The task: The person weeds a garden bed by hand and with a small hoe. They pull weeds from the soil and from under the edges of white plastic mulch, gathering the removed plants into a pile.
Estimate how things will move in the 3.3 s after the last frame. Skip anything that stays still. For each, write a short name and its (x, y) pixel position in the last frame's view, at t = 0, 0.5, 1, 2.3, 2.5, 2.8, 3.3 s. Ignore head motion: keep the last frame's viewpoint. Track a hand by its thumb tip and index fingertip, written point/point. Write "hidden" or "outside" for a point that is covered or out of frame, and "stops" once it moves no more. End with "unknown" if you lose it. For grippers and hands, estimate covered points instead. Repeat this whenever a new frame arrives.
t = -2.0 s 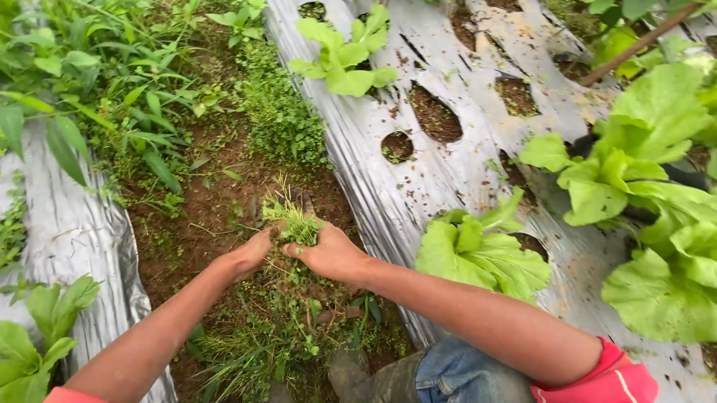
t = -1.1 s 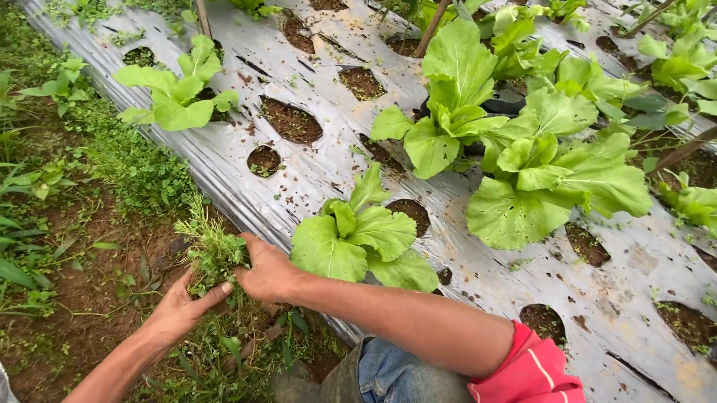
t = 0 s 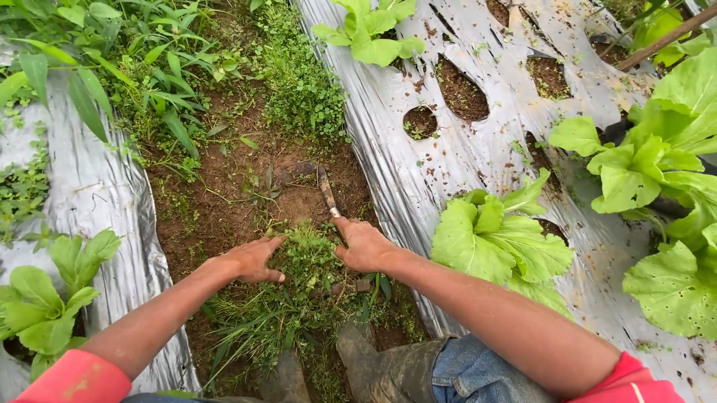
small hoe with curved blade and wooden handle: (334, 210) (334, 210) (334, 210) (321, 204) (323, 205) (323, 200) (326, 206)
bunch of fine green weeds: (307, 253) (307, 248) (305, 250) (305, 254) (308, 257) (281, 228) (240, 208)
left hand: (287, 279)/(286, 237) (285, 263)/(280, 228) (306, 283)/(319, 263) (304, 302)/(269, 247) (292, 297)/(277, 257) (237, 244)/(241, 215) (234, 227)/(209, 209)
right hand: (336, 253)/(332, 224) (354, 248)/(349, 235) (364, 241)/(358, 226) (337, 225)/(342, 214) (337, 243)/(338, 228) (324, 225)/(327, 206) (294, 259)/(274, 217)

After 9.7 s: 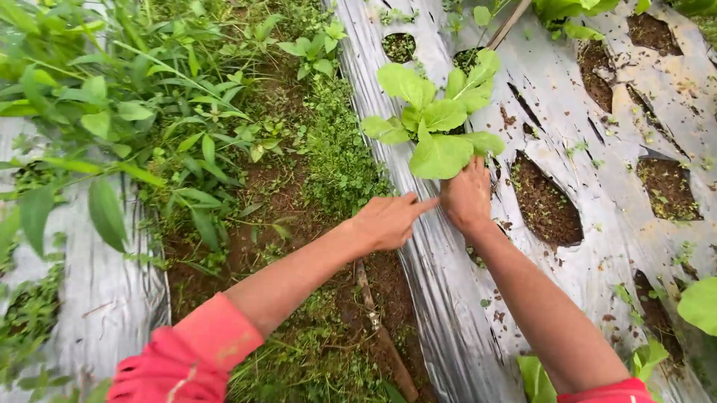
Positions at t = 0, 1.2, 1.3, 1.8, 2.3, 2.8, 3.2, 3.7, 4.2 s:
clump of small-leaved green weeds: (345, 179) (345, 179) (345, 179) (345, 179) (348, 188) (349, 193) (347, 189) (337, 208) (345, 190)
left hand: (404, 220)/(430, 203) (327, 206)/(329, 202) (340, 223)/(341, 224) (378, 219)/(381, 223) (385, 205)/(366, 204) (353, 223)/(346, 228) (375, 194)/(352, 206) (343, 228)/(341, 232) (363, 203)/(349, 210)
right hand: (452, 187)/(453, 165) (413, 207)/(409, 202) (383, 233)/(378, 225) (397, 197)/(395, 192) (394, 196)/(393, 195) (394, 194)/(392, 192) (391, 195)/(389, 191) (383, 196)/(384, 184) (381, 198)/(383, 182)

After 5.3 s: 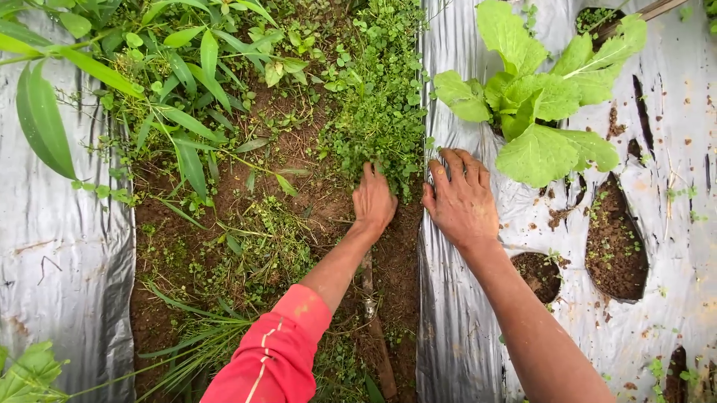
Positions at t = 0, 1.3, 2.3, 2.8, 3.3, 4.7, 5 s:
clump of small-leaved green weeds: (375, 148) (369, 152) (392, 177) (379, 169) (379, 138) (380, 134) (379, 158)
left hand: (381, 196)/(377, 160) (343, 196)/(361, 170) (382, 220)/(407, 194) (363, 204)/(377, 197) (385, 170)/(399, 151) (381, 173)/(389, 160) (377, 216)/(382, 183)

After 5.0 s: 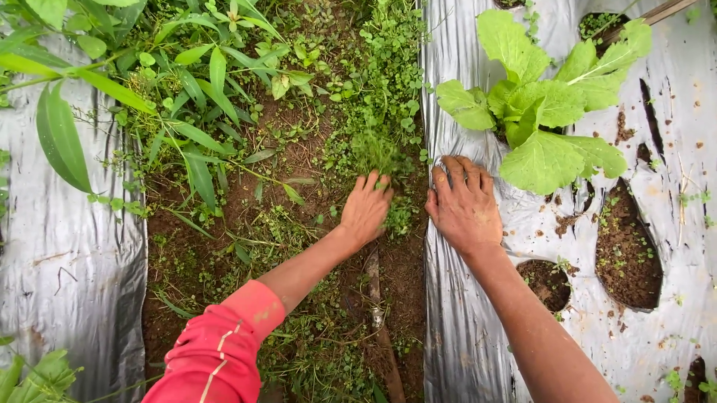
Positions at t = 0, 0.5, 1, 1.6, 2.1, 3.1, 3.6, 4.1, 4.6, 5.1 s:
small hoe with curved blade and wooden handle: (378, 317) (378, 317) (378, 317) (378, 317) (378, 317) (378, 317) (378, 317) (371, 307) (354, 220) (317, 191)
clump of small-leaved green weeds: (383, 168) (380, 167) (363, 136) (360, 170) (344, 160) (371, 211) (265, 273) (240, 266) stops
left hand: (382, 226)/(387, 193) (369, 203)/(371, 195) (368, 179)/(372, 136) (363, 216)/(368, 181) (349, 193)/(350, 165) (352, 236)/(372, 213) (251, 347)/(286, 286) (259, 353)/(273, 286) (236, 351)/(268, 283) (263, 339)/(266, 283)
right hand: (432, 192)/(437, 171) (431, 193)/(437, 172) (431, 192)/(437, 171) (436, 190)/(438, 168) (438, 192)/(438, 170) (428, 194)/(434, 174) (415, 209)/(420, 192) (366, 325)/(379, 305) (341, 230)/(342, 225) (311, 184)/(323, 180)

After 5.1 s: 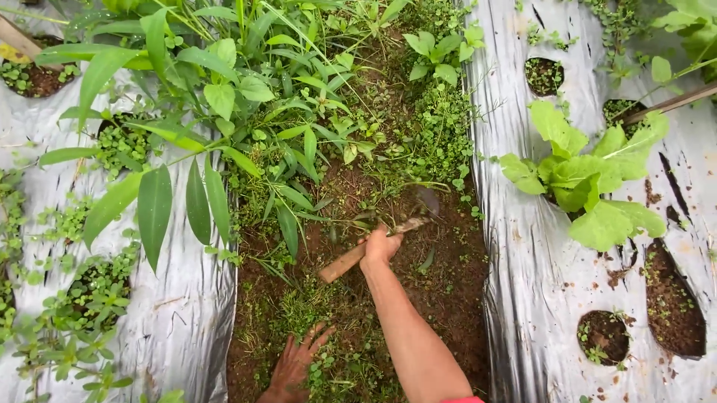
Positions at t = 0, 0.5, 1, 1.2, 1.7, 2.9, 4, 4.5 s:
small hoe with curved blade and wooden handle: (383, 237) (388, 258) (374, 217) (390, 196) (401, 193) (383, 257) (382, 273) (402, 284)
tangle of leafy weed stems: (364, 148) (364, 148) (347, 189) (367, 180) (379, 175) (351, 232) (348, 247) (359, 257)
left hand: (336, 381)/(335, 325) (340, 366)/(337, 323) (329, 384)/(338, 325) (333, 385)/(337, 325) (323, 367)/(338, 323) (319, 379)/(335, 322) (322, 383)/(336, 322) (317, 388)/(336, 323)
right hand: (378, 231)/(388, 227) (379, 255)/(379, 246) (370, 217)/(372, 206) (384, 193)/(382, 186) (391, 197)/(389, 193) (379, 258)/(381, 237) (378, 277)/(382, 253) (396, 289)/(398, 267)

